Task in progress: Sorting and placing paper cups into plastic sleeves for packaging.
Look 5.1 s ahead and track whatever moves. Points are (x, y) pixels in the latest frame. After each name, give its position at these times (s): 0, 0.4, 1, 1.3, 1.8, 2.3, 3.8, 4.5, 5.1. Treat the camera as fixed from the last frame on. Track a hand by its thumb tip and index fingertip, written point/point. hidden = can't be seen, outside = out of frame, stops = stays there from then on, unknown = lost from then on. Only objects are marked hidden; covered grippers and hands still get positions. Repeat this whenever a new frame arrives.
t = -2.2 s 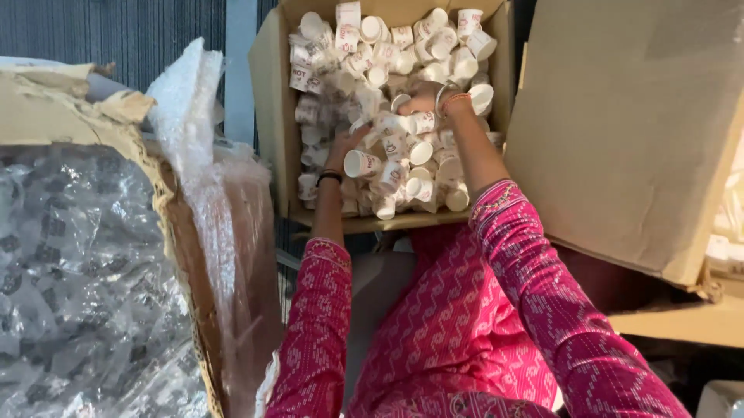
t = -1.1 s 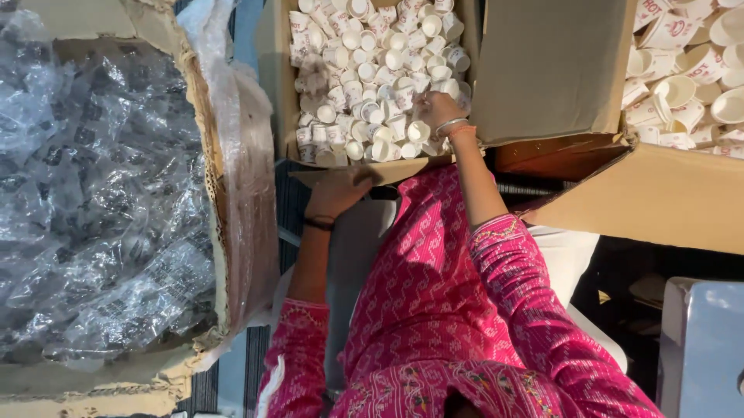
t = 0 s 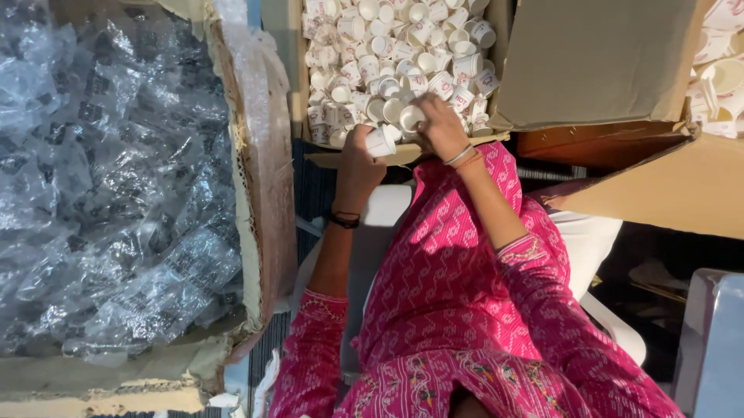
stack of nested white paper cups: (380, 142) (389, 144) (412, 147) (390, 153) (420, 152) (409, 150) (404, 133) (407, 141) (400, 146)
white paper cup with red print: (412, 117) (414, 138) hidden hidden hidden hidden hidden hidden hidden
left hand: (377, 153)/(374, 130) (387, 162)/(373, 135) (411, 166)/(404, 134) (413, 173)/(385, 135) (428, 174)/(426, 126) (429, 167)/(418, 134) (410, 145)/(395, 105) (426, 156)/(417, 116) (416, 153)/(407, 118)
right hand: (417, 136)/(419, 127) (410, 155)/(424, 156) (427, 158)/(433, 150) (455, 146)/(463, 135) (426, 166)/(429, 152) (463, 137)/(452, 132) (425, 135)/(425, 130) (423, 142)/(429, 143) (450, 126)/(462, 118)

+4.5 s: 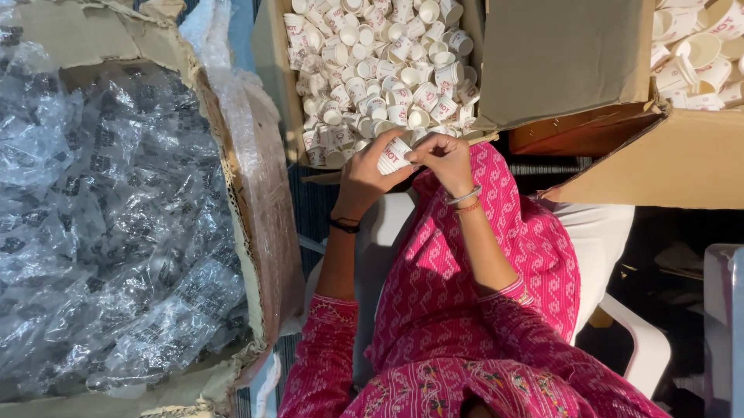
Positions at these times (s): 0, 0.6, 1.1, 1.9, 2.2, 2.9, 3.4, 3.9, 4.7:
white paper cup with red print: hidden hidden hidden hidden hidden (419, 122) (407, 144) hidden hidden
left hand: (413, 169)/(399, 132) (404, 167)/(391, 134) (409, 162)/(385, 143) (402, 167)/(389, 129) (401, 160)/(387, 138) (391, 167)/(379, 132) (403, 165)/(395, 129) (406, 159)/(384, 130) (403, 163)/(391, 139)
right hand: (411, 155)/(416, 155) (434, 137)/(445, 128) (427, 135)/(438, 128) (401, 154)/(399, 146) (427, 115)/(422, 111) (426, 127)/(424, 128) (405, 157)/(418, 154) (427, 144)/(417, 150) (436, 139)/(435, 131)

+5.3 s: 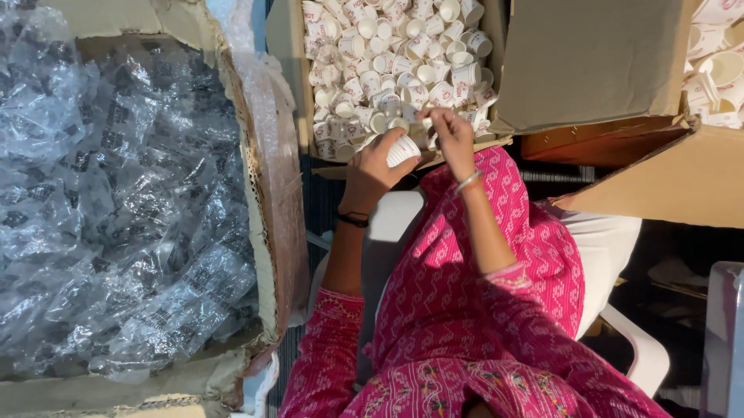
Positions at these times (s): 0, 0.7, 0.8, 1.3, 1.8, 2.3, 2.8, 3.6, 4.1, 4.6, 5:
stack of nested white paper cups: (402, 151) (398, 157) (399, 158) (419, 159) (415, 159) (403, 161) (396, 155) (420, 160) (410, 161) (398, 151) (397, 150)
white paper cup with red print: (441, 95) (417, 92) (420, 108) (440, 151) hidden hidden hidden hidden hidden hidden hidden
left hand: (418, 161)/(403, 132) (417, 168)/(394, 142) (417, 168)/(395, 142) (431, 182)/(423, 129) (426, 178)/(420, 139) (417, 171)/(406, 138) (408, 168)/(395, 134) (423, 183)/(421, 144) (423, 179)/(421, 125) (407, 163)/(399, 124) (407, 164)/(399, 122)
right hand: (433, 114)/(423, 114) (424, 104)/(429, 95) (425, 124)/(433, 115) (440, 170)/(457, 165) (447, 157)/(447, 153) (448, 109)/(448, 97) (440, 93)/(437, 89) (433, 171)/(453, 166) (436, 162)/(428, 164) (421, 139)/(439, 123) (431, 125)/(427, 112)

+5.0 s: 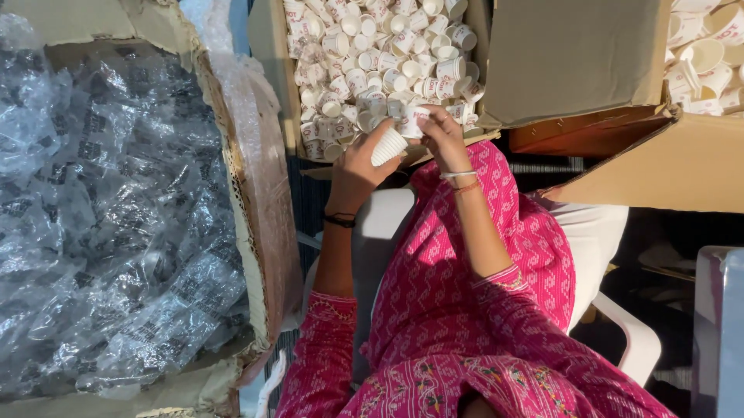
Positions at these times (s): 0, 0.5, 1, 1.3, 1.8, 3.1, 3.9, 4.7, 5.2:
stack of nested white paper cups: (388, 146) (389, 143) (384, 141) (386, 141) (371, 136) (396, 147) (388, 136) stops
left hand: (398, 159)/(389, 117) (394, 156)/(385, 116) (391, 152)/(377, 117) (394, 156)/(377, 109) (381, 146)/(362, 106) (403, 166)/(399, 115) (388, 154)/(380, 113) (382, 152)/(373, 109) (387, 153)/(379, 105)
right hand: (421, 121)/(417, 108) (425, 122)/(420, 111) (433, 102)/(432, 108) (408, 127)/(406, 141) (388, 140)/(394, 136) (423, 128)/(415, 133) (420, 117)/(412, 119) (404, 115)/(407, 117) (413, 103)/(407, 106)

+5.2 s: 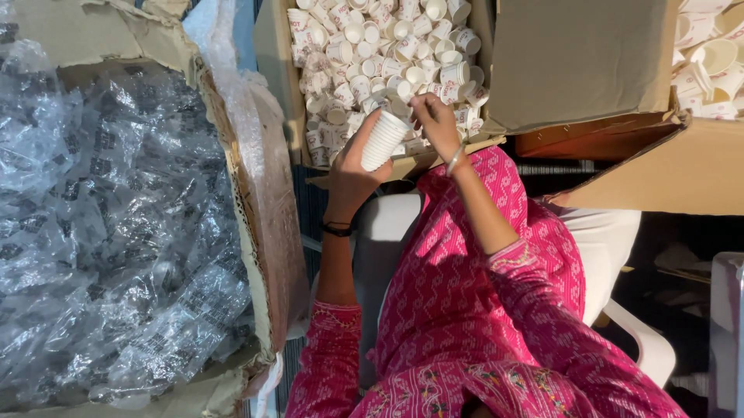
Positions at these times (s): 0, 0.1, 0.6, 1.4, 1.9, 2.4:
stack of nested white paper cups: (384, 140) (381, 140) (380, 137) (369, 129) (364, 129) (399, 147)
left hand: (386, 158)/(376, 110) (382, 156)/(373, 110) (381, 154)/(373, 108) (375, 148)/(349, 101) (373, 146)/(352, 117) (398, 163)/(398, 118)
right hand: (412, 106)/(406, 108) (401, 122)/(414, 112) (420, 105)/(422, 83) (429, 116)/(436, 107) (431, 138)/(441, 123) (452, 132)/(455, 124)

